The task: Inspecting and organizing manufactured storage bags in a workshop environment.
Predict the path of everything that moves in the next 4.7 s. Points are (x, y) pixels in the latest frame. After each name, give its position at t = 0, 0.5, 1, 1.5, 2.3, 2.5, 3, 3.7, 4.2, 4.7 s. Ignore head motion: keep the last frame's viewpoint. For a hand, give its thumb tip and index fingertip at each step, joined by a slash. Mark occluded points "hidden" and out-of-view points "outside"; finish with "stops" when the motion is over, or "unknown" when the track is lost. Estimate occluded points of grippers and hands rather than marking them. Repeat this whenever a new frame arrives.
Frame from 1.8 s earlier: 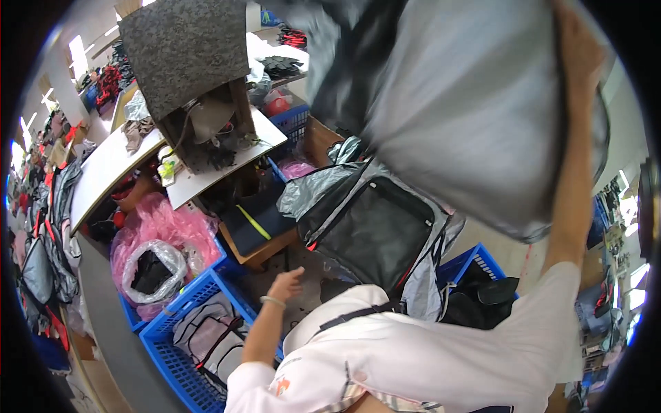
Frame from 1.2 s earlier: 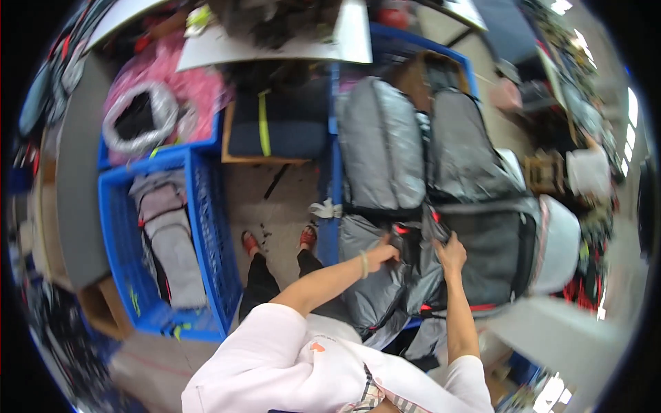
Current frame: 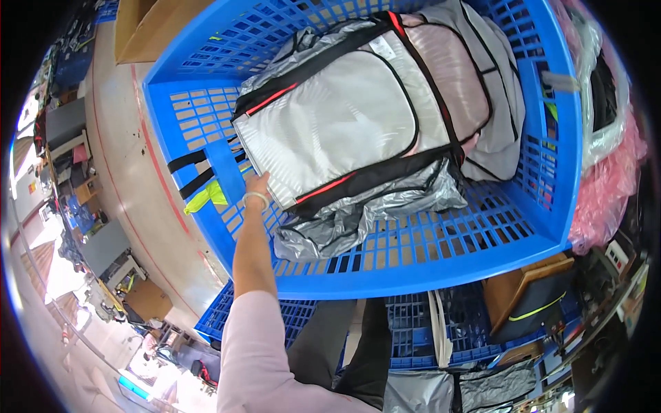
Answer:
gray and black storage bag with silver lining and red trim: (346, 124) hidden hidden (582, 394) (595, 378) (600, 363) (605, 345) (573, 377) (573, 347) (574, 341)
left hand: (269, 171)/(269, 179) (455, 366)/(410, 379) unknown
right hand: (438, 397)/(444, 393) (403, 397)/(441, 372) outside (528, 412)/(519, 409) (575, 368)/(568, 366) (586, 350)/(585, 344) (595, 329)/(593, 323) (534, 352)/(529, 353) (522, 334)/(513, 334) (521, 330)/(514, 329)

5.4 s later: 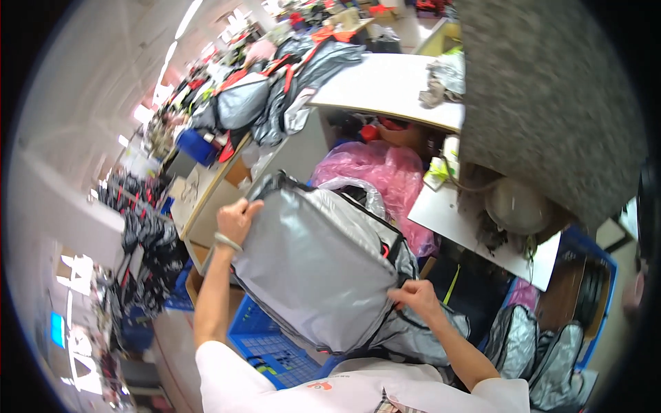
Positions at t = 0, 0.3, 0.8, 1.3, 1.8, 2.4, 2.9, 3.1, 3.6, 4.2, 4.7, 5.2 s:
gray and black storage bag with silver lining and red trim: (315, 271) (255, 270) (346, 318) (381, 323) (408, 304) (421, 297) (420, 286) (424, 278) (426, 273) (435, 277) (428, 277) (435, 274)
left hand: (264, 203)/(246, 212) (291, 227)/(266, 215) (424, 339)/(423, 320) (433, 296)/(437, 282) (404, 235)/(388, 231) (473, 238)/(461, 228) (467, 229)/(452, 222) (469, 224)/(456, 217) (472, 213)/(458, 205) (481, 224)/(466, 217) (462, 218)/(450, 213) (468, 216)/(456, 211)
right hand: (386, 296)/(393, 302) (330, 340)/(330, 343) (427, 254)/(414, 253) (458, 275)/(462, 272) (482, 264)/(481, 268) (486, 255)/(482, 259) (482, 248)/(480, 251) (484, 240)/(482, 243) (482, 229)/(482, 230) (489, 239)/(487, 240) (484, 235)/(482, 236) (491, 234)/(488, 236)

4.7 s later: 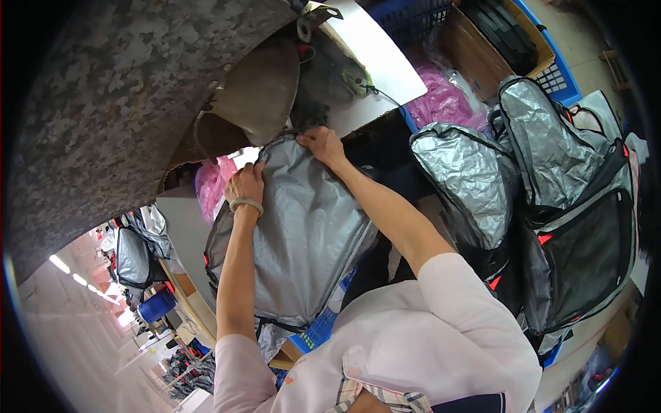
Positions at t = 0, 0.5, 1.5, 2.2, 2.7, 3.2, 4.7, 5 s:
gray and black storage bag with silver lining and red trim: (299, 232) (297, 229) (308, 220) (247, 325) (276, 250) (297, 257) (317, 223) (313, 213)
left hand: (261, 164)/(252, 172) (259, 160)/(251, 168) (285, 148)/(277, 151) (200, 346)/(202, 344) (260, 267)/(258, 265) (246, 234)/(238, 226) (271, 185)/(263, 164) (265, 171)/(262, 157)
right hand: (300, 140)/(304, 138) (300, 134)/(306, 135) (327, 130)/(331, 129) (264, 232)/(272, 243) (404, 230)/(412, 219) (323, 215)/(323, 204) (295, 150)/(308, 149) (294, 139)/(308, 138)

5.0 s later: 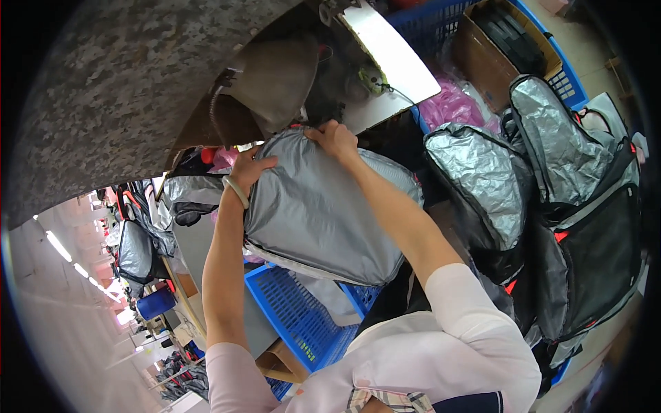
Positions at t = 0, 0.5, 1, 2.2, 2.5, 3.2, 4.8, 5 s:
gray and black storage bag with silver lining and red trim: (322, 210) (328, 205) (334, 202) (316, 410) hidden (607, 347) hidden hidden
gray and black storage bag with silver lining and red trim: hidden hidden hidden hidden hidden hidden (356, 264) (336, 276)
left hand: (276, 162)/(274, 149) (278, 154)/(277, 141) (292, 150)/(292, 139) (207, 373)/(185, 354) unknown
right hand: (307, 134)/(321, 135) (311, 128)/(322, 130) (325, 128)/(336, 133) (328, 307)/(354, 293) unknown

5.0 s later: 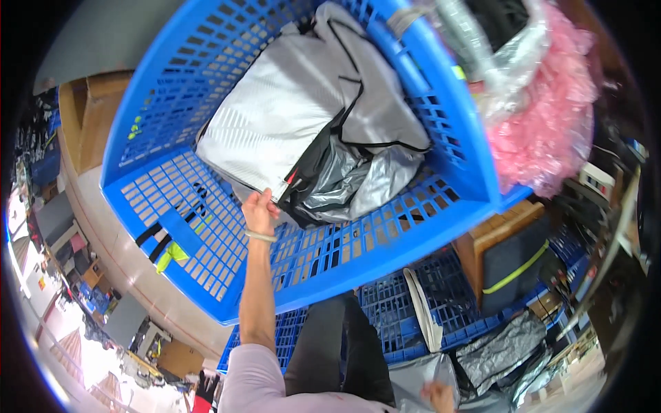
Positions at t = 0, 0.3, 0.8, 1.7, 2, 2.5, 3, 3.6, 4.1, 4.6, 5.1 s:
gray and black storage bag with silver lining and red trim: (305, 124) (262, 179) (233, 299) (170, 284) outside hidden outside hidden (608, 348) (605, 353) (587, 368)
large blue plastic crate: (299, 155) (299, 155) (265, 243) (224, 168) outside stops
left hand: (271, 188)/(271, 200) (260, 314)/(264, 348) (86, 270)/(87, 255) (165, 267)/(150, 268) (70, 327)/(71, 298) unknown
right hand: (429, 388)/(430, 384) (338, 365)/(392, 329) (504, 374)/(499, 360) (227, 278)/(251, 274) outside outside/(534, 409) (554, 352)/(542, 356) (593, 318)/(593, 318) (592, 279)/(595, 274) (594, 290)/(595, 286) (575, 308)/(574, 305)

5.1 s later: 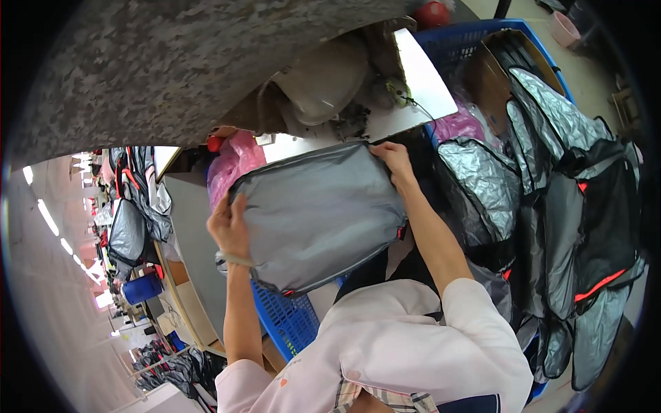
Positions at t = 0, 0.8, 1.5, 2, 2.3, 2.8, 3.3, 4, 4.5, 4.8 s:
gray and black storage bag with silver lining and red trim: (318, 217) (347, 217) (365, 210) (363, 198) (365, 197) (357, 219) (199, 349) (310, 274) (328, 268) (315, 237)
left hand: (242, 194)/(237, 189) (286, 183)/(277, 174) (334, 160)/(326, 149) (337, 137)/(334, 131) (339, 132)/(334, 119) (293, 187)/(291, 189) (142, 320)/(141, 321) (421, 280)/(418, 275) (294, 206)/(283, 208) (281, 169)/(272, 171)
right hand: (377, 150)/(376, 152) (411, 165)/(407, 167) (343, 145)/(350, 144) (347, 129)/(359, 133) (348, 124)/(362, 127) (377, 180)/(381, 172) (280, 360)/(284, 360) (364, 215)/(362, 189) (365, 186)/(371, 183) (348, 151)/(354, 148)

